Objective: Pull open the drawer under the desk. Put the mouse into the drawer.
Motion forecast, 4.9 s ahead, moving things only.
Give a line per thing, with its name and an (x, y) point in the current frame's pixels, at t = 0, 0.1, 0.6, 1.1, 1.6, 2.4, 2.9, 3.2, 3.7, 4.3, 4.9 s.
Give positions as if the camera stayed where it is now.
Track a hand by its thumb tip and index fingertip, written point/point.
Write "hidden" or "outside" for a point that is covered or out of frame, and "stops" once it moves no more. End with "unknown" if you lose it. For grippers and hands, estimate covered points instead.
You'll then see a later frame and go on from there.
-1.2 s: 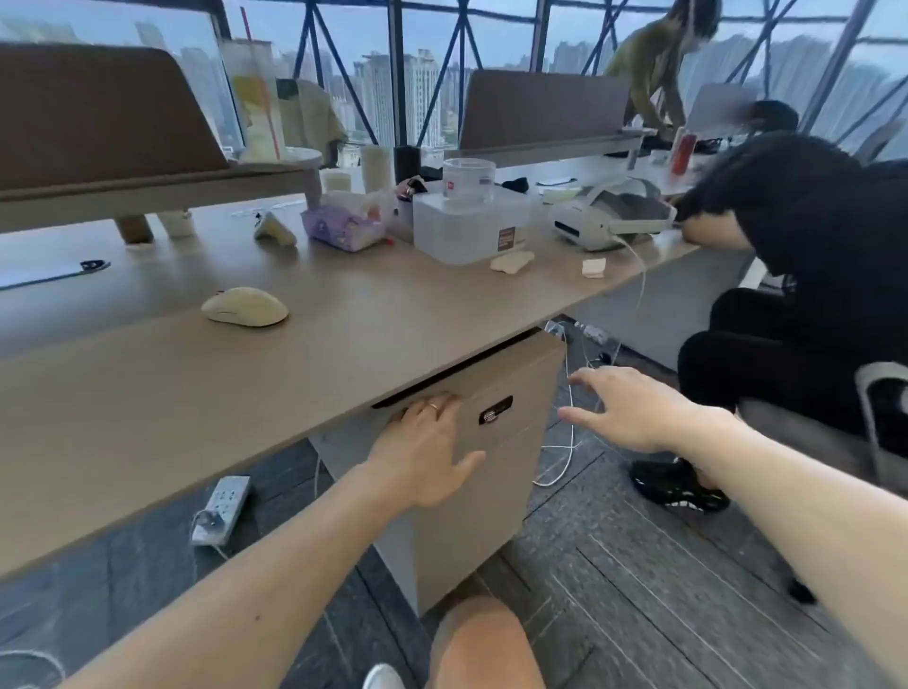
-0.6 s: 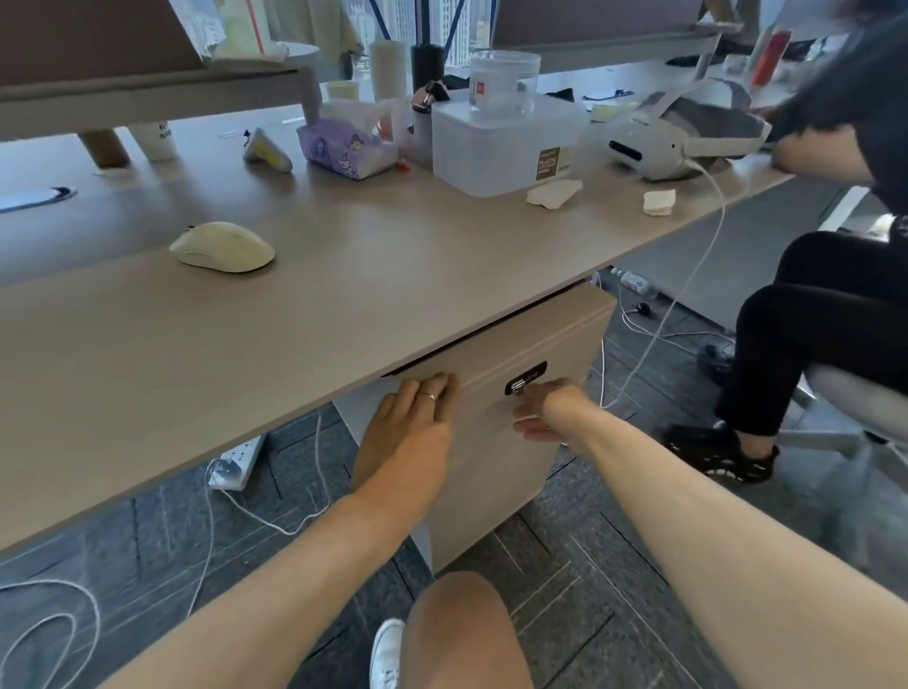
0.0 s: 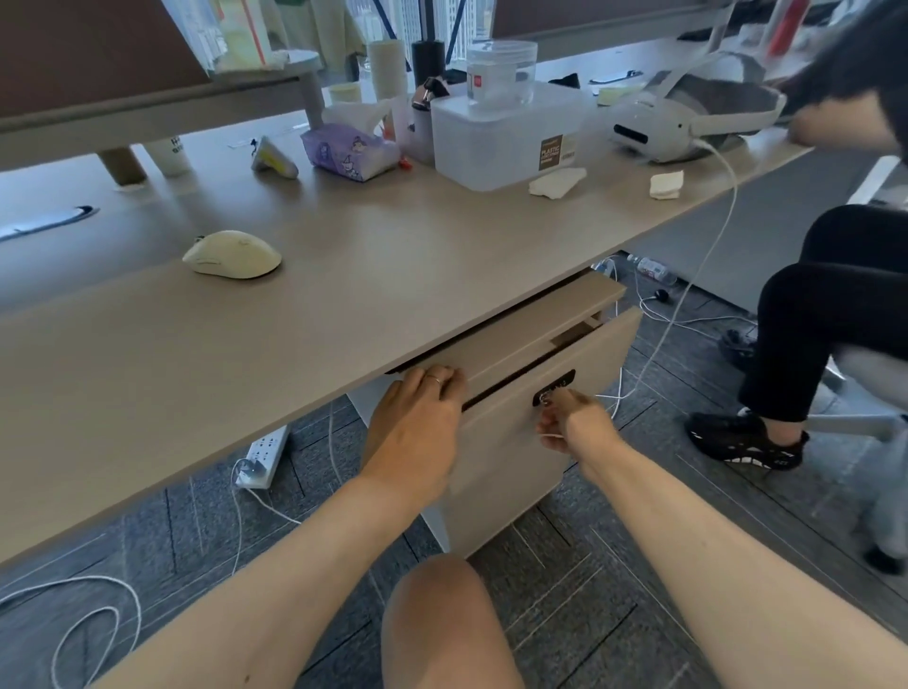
light wooden drawer with black lock: (548, 396) (564, 410) (618, 468) (628, 480) (621, 477) stops
cream computer mouse: (233, 256) (233, 256) (233, 256) (233, 256) (233, 256) (233, 256) (213, 253) (237, 236) (512, 227) (650, 347) (579, 382)
left hand: (436, 428)/(461, 371) (450, 414)/(461, 377) (527, 478)/(461, 368) (547, 505)/(464, 373) (553, 424)/(486, 347) (233, 355)/(195, 313) (227, 351)/(190, 304) (223, 343)/(192, 301) (246, 350)/(204, 280) (539, 469)/(501, 365) (535, 472)/(510, 378)
right hand: (553, 398)/(545, 402) (576, 418)/(563, 425) (670, 497)/(651, 509) (704, 530)/(685, 539) (745, 494)/(738, 539) (236, 278)/(254, 251) (205, 270)/(203, 227) (232, 256)/(227, 206) (501, 260)/(507, 184) (639, 374)/(645, 307) (568, 407)/(580, 349)

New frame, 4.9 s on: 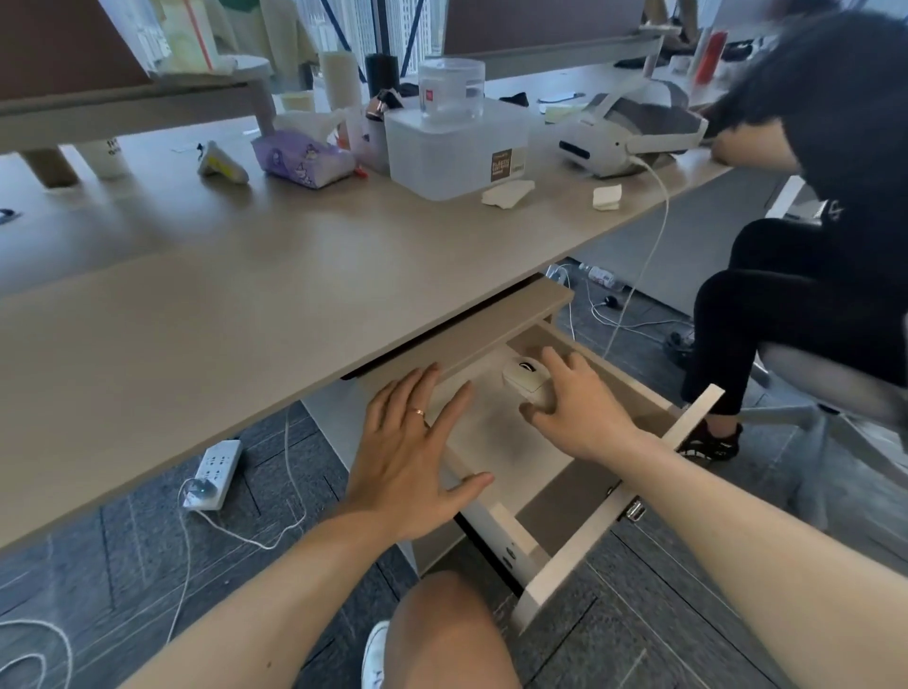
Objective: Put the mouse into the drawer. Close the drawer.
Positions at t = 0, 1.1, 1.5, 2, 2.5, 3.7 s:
light wooden drawer with black lock: (610, 500) (610, 500) (610, 500) (612, 496) (564, 454) (492, 386)
cream computer mouse: (531, 381) (517, 417) (516, 416) (524, 430) (524, 430) hidden
left hand: (491, 468)/(465, 380) (488, 469)/(460, 382) (486, 469)/(459, 381) (511, 477)/(459, 364) (516, 478)/(462, 358) (395, 435)/(441, 366)
right hand: (521, 405)/(531, 350) (537, 446)/(498, 401) (523, 442)/(503, 384) (632, 444)/(704, 414) (579, 397)/(616, 390) (485, 371)/(501, 349)

